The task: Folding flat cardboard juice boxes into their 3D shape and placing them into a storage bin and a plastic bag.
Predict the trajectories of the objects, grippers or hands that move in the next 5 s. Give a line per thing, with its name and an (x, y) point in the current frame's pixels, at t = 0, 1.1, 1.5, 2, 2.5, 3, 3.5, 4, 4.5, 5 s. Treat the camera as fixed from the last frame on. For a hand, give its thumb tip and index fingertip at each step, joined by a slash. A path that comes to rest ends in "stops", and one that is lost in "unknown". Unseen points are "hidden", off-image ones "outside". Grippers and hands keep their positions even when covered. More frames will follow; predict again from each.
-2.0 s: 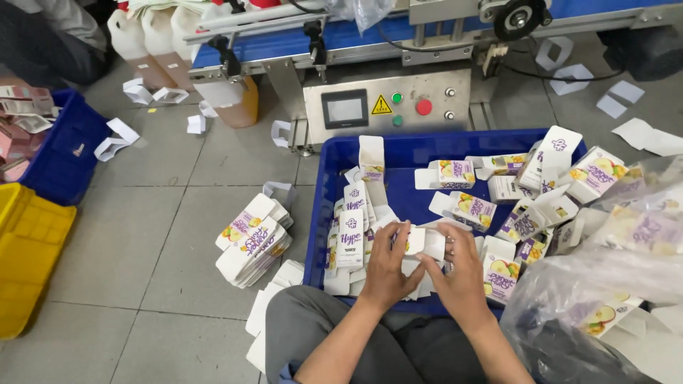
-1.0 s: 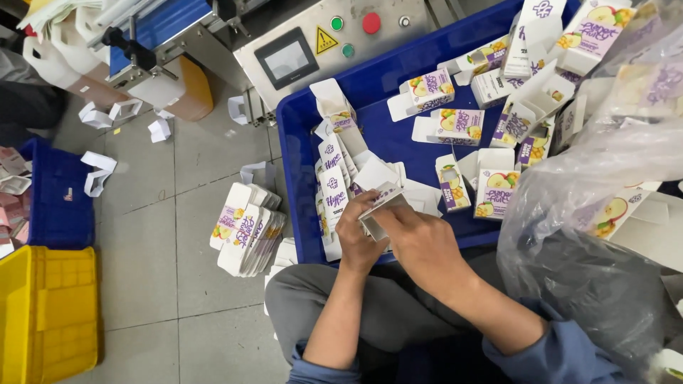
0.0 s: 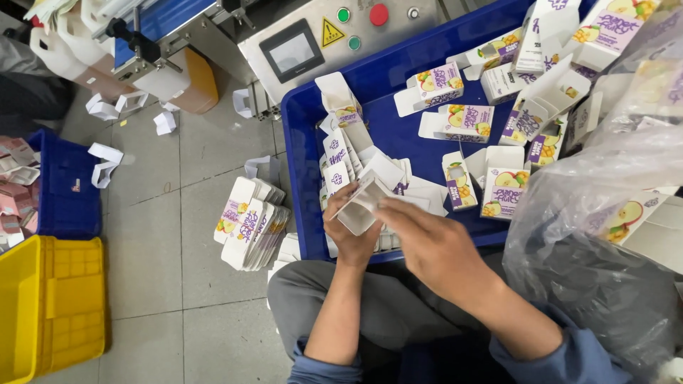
white and purple juice box: (361, 208) (378, 203) (405, 186) (480, 31) (471, 132) stops
white and purple juice box: (465, 122) (465, 122) (465, 122) (465, 122) (447, 124) (389, 161) (370, 194) (385, 175) (392, 127) (392, 127)
left hand: (384, 199)/(348, 202) (386, 198)/(364, 202) (407, 230)/(359, 166) (417, 230)/(391, 186) (416, 232)/(391, 191) (404, 203)/(354, 162) (375, 187)/(350, 175) (402, 203)/(340, 163) (395, 185)/(357, 152) (394, 183)/(365, 152)
right hand: (406, 222)/(371, 212) (386, 231)/(376, 228) (410, 183)/(417, 170) (477, 62)/(490, 54) (456, 134)/(454, 104) (379, 185)/(394, 131) (384, 213)/(376, 195) (379, 175)/(378, 165) (474, 84)/(478, 78) (485, 93)/(480, 81)

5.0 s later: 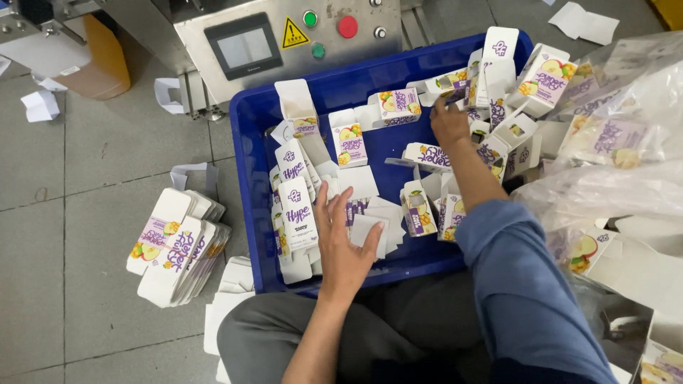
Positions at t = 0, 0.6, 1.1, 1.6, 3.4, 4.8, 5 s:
white and purple juice box: (427, 157) (427, 157) (427, 157) (427, 157) (427, 157) (336, 219) (339, 231)
white and purple juice box: (457, 109) (330, 202) (328, 221) (359, 220) (373, 248) stops
white and purple juice box: (418, 210) (418, 210) (417, 208) outside hidden hidden hidden
left hand: (381, 221)/(352, 185) (344, 216)/(333, 202) (360, 225)/(295, 212) (377, 243)/(339, 213) (390, 367)/(360, 328) (316, 247)/(302, 221) (312, 261)/(313, 227)
right hand: (442, 122)/(438, 109) (398, 242)/(384, 167) (421, 239)/(433, 200) outside outside (373, 221)/(333, 203) (360, 247)/(330, 258)

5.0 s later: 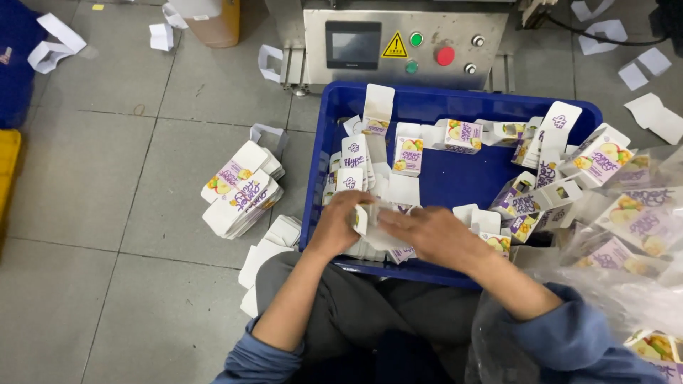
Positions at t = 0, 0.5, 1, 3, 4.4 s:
white and purple juice box: (374, 222) (374, 241) (349, 185) (292, 193) (332, 177)
left hand: (362, 229)/(375, 200) (372, 257)/(386, 227) (367, 197)/(334, 170) (338, 199)/(276, 183) (369, 209)/(313, 173)
right hand: (415, 226)/(387, 227) (394, 244)/(387, 250) (397, 160)/(429, 139) (401, 162)/(410, 135) (436, 302)/(463, 286)

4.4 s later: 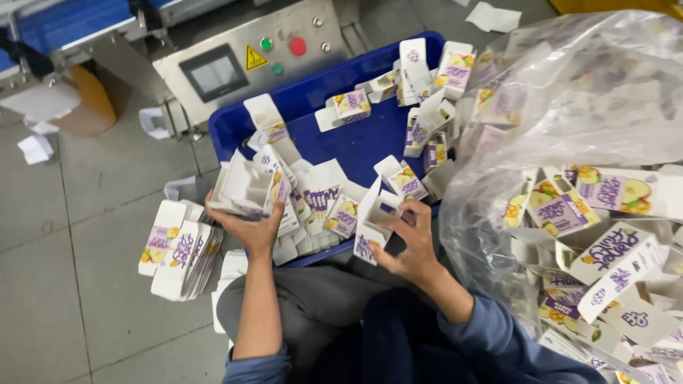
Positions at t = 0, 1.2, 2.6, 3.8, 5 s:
white and purple juice box: (250, 188) (378, 274) hidden hidden hidden
white and purple juice box: (344, 214) (344, 214) (343, 215) (329, 200) (333, 231)
white and purple juice box: (427, 121) (427, 121) (427, 121) (427, 121) outside
white and purple juice box: (374, 224) outside hidden hidden hidden
left hand: (284, 197)/(216, 189) (340, 358)/(361, 311) (349, 218)/(326, 195) (336, 221)/(310, 189) (433, 252)/(404, 202)
right hand: (367, 245)/(382, 221) outside (674, 192)/(656, 208) (406, 177)/(402, 156) outside

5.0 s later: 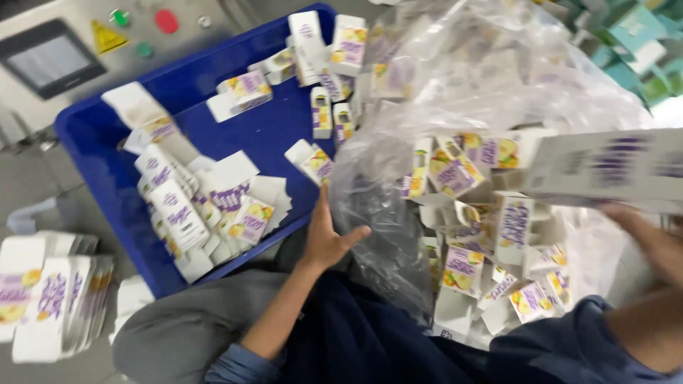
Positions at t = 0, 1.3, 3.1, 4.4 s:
clear plastic bag of boxes: (480, 176) (500, 232) (532, 247) (328, 164)
left hand: (365, 227)/(330, 182) (315, 101)/(327, 128) (413, 207)/(399, 154) (201, 369)/(188, 329)
right hand: (592, 208)/(604, 183) outside unknown

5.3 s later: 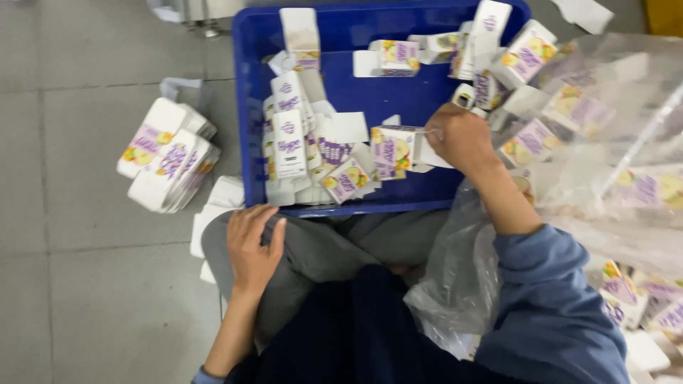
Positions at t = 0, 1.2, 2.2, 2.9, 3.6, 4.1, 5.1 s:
white and purple juice box: (346, 179) (346, 179) (337, 149) (357, 94) stops
white and purple juice box: (406, 154) (406, 154) (406, 154) (388, 164) (338, 160) (258, 126) (270, 130)
white and purple juice box: (397, 149) (417, 114) stops
left hand: (284, 217)/(279, 208) (304, 148)/(263, 129) (329, 186)/(311, 142) (297, 149)/(277, 140) (355, 161)/(337, 138) (288, 113)/(248, 107) (319, 143)/(264, 101)
right hand: (436, 133)/(435, 133) (372, 169)/(371, 156) (348, 167)/(352, 144) (379, 165)/(404, 148) (355, 174)/(361, 133) (356, 176)/(360, 165) (359, 182)/(368, 160)

